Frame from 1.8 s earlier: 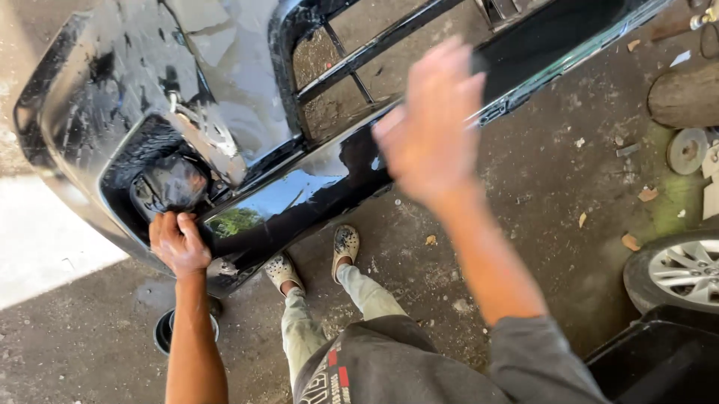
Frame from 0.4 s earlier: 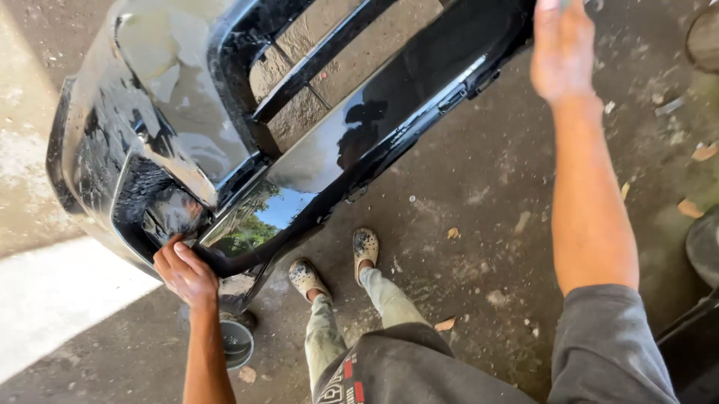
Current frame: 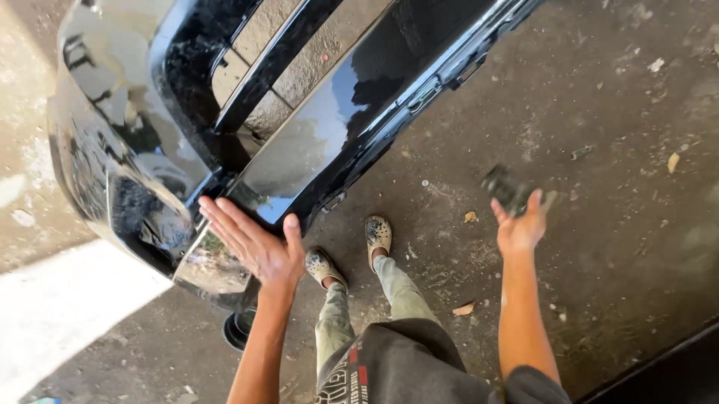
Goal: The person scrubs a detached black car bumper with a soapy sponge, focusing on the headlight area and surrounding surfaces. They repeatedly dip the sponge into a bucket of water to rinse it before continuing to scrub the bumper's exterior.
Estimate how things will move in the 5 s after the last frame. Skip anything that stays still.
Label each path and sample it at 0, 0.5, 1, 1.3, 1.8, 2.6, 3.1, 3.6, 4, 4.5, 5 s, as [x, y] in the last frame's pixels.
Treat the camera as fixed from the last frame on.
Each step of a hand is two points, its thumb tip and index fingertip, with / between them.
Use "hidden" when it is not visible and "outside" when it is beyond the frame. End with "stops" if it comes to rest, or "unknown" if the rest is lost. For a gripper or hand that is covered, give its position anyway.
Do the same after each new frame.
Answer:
grey sandpaper sheet: [508, 190] [480, 259] [463, 250] [461, 236] [412, 228] [312, 226] [239, 224] [271, 197] [287, 192] [267, 197] [288, 187]
small dark sanding block: hidden hidden hidden hidden hidden hidden [206, 76] [201, 80] [207, 80] [215, 74] [224, 83]
left hand: [291, 216]/[217, 202] outside [492, 78]/[450, 21] [412, 163]/[356, 142] [302, 254]/[247, 255] [272, 260]/[241, 256] [260, 215]/[233, 230] [276, 192]/[235, 205] [263, 171]/[219, 177] [279, 180]/[233, 184] [300, 180]/[249, 174]
right hand: [540, 192]/[531, 189] [469, 255]/[474, 256] [456, 250]/[463, 248] [458, 240]/[462, 234] [416, 234]/[405, 213] [243, 129]/[253, 128] [223, 85]/[210, 73] [228, 88]/[212, 79] [231, 88]/[215, 78] [235, 81]/[215, 63] [246, 90]/[225, 75]

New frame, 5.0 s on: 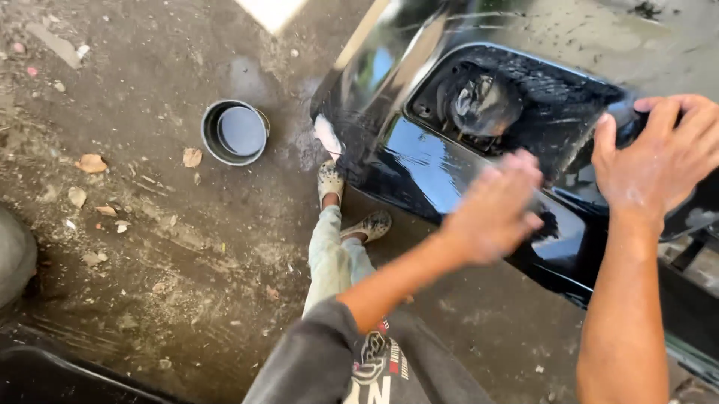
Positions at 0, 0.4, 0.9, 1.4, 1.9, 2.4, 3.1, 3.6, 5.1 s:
grey sandpaper sheet: [521, 202] [557, 209] [374, 188] [398, 125] [373, 156] [411, 175] [472, 203] [413, 143] [473, 137]
small dark sanding block: [626, 119] [628, 115] [629, 103] [643, 100] [655, 110] [648, 115] [639, 107] [635, 102] [648, 101]
left hand: [536, 215]/[525, 156] [583, 250]/[579, 190] [397, 189]/[370, 162] [412, 127]/[381, 104] [410, 169]/[383, 145] [404, 190]/[375, 169] [502, 234]/[488, 193] [422, 148]/[400, 116] [486, 175]/[466, 133]
right hand: [615, 140]/[644, 126] [622, 132]/[648, 123] [621, 124]/[650, 112] [629, 121]/[659, 106] [639, 130]/[669, 114] [632, 130]/[665, 110] [611, 134]/[656, 112] [606, 126]/[649, 112] [625, 127]/[659, 114]

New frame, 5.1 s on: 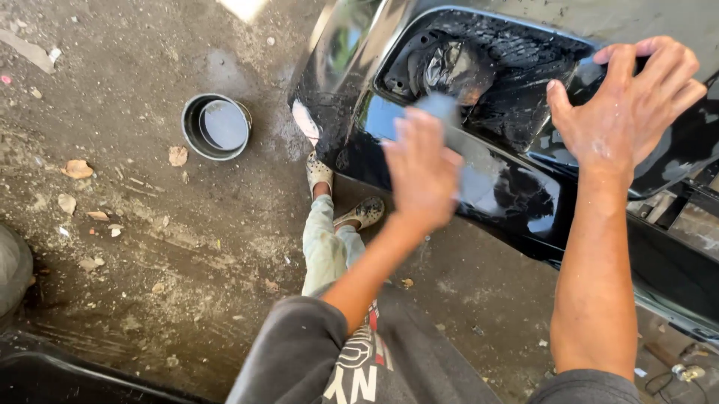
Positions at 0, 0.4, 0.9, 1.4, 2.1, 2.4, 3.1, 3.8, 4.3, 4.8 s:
grey sandpaper sheet: [436, 119] [435, 111] [509, 185] [516, 190] [470, 133] [416, 135] [540, 235] [356, 195] [389, 190] [490, 224]
small dark sanding block: [591, 76] [592, 73] [597, 70] [591, 78] [595, 34] [596, 14] [601, 1] outside outside outside
left hand: [450, 156]/[428, 115] [444, 147]/[424, 107] [502, 202]/[483, 151] [509, 212]/[497, 164] [490, 164]/[458, 129] [446, 164]/[421, 131] [539, 259]/[507, 224] [375, 202]/[344, 189] [412, 206]/[370, 188] [501, 237]/[462, 202]
right hand: [572, 102]/[601, 88] [578, 95]/[607, 81] [582, 93]/[614, 82] [582, 96]/[613, 81] [603, 13]/outside [589, 13]/outside [593, 5]/outside outside outside outside

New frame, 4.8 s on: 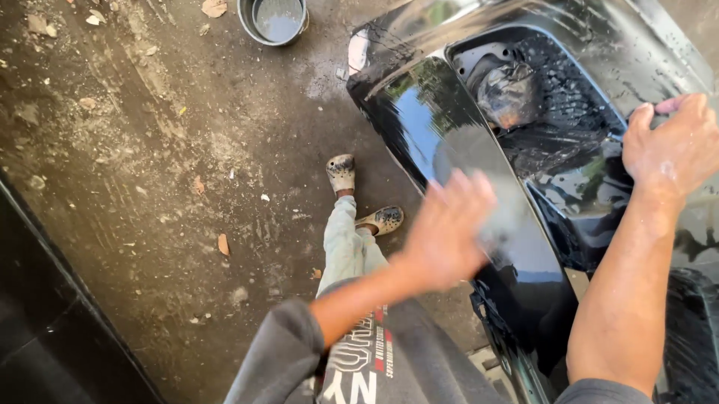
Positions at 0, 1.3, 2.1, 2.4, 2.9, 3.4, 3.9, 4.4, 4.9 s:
grey sandpaper sheet: [494, 222] [454, 115] [526, 236] [538, 228] [546, 279] [507, 256] [483, 205] [475, 142] [476, 127]
small dark sanding block: [659, 119] [661, 134] [647, 151] [646, 145] [650, 132] [652, 134] [657, 131] [655, 144] [653, 157]
left hand: [493, 239]/[488, 190] [462, 159]/[458, 121] [502, 263]/[520, 227] [510, 256]/[530, 204] [507, 293]/[538, 254] [488, 276]/[495, 223] [471, 239]/[473, 194] [463, 183]/[471, 136] [463, 161]/[470, 120]
right hand: [653, 123]/[665, 119] [655, 130]/[671, 131] [640, 140]/[658, 141] [638, 143]/[655, 142] [637, 142]/[650, 141] [639, 139]/[653, 139] [641, 128]/[659, 128] [643, 146]/[655, 147] [643, 162]/[653, 163]

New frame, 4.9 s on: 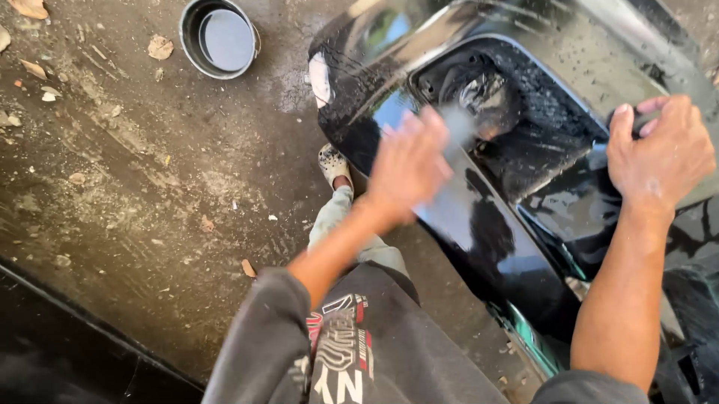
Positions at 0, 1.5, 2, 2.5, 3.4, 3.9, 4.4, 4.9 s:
grey sandpaper sheet: [448, 130] [451, 215] [448, 164] [409, 116] [381, 124] [348, 134] [333, 136] [341, 147]
small dark sanding block: [644, 121] [624, 128] [625, 120] [627, 115] [651, 112] [642, 121] [622, 136] [620, 137]
left hand: [444, 167]/[441, 125] [434, 233]/[451, 209] [432, 183]/[433, 153] [405, 135]/[413, 113] [387, 159]/[396, 137] [351, 157]/[349, 134] [341, 155]/[332, 137] [345, 168]/[333, 144]
right hand: [633, 128]/[644, 128] [614, 131]/[626, 127] [613, 125]/[629, 120] [615, 124]/[626, 121] [631, 127]/[647, 120] [623, 134]/[639, 129] [612, 144]/[623, 140] [605, 140]/[618, 138]

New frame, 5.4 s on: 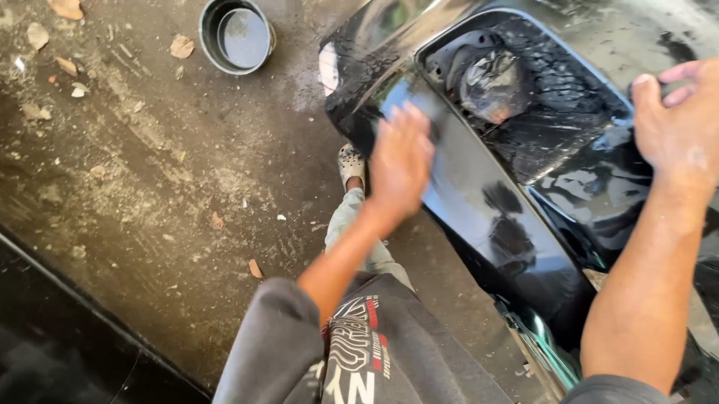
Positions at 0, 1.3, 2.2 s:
grey sandpaper sheet: [418, 117] [389, 83] [378, 119]
left hand: [423, 140]/[420, 117] [396, 116]/[397, 96] [391, 148]/[400, 137]
right hand: [650, 96]/[672, 91] [649, 87]/[671, 82] [655, 106]/[669, 121]

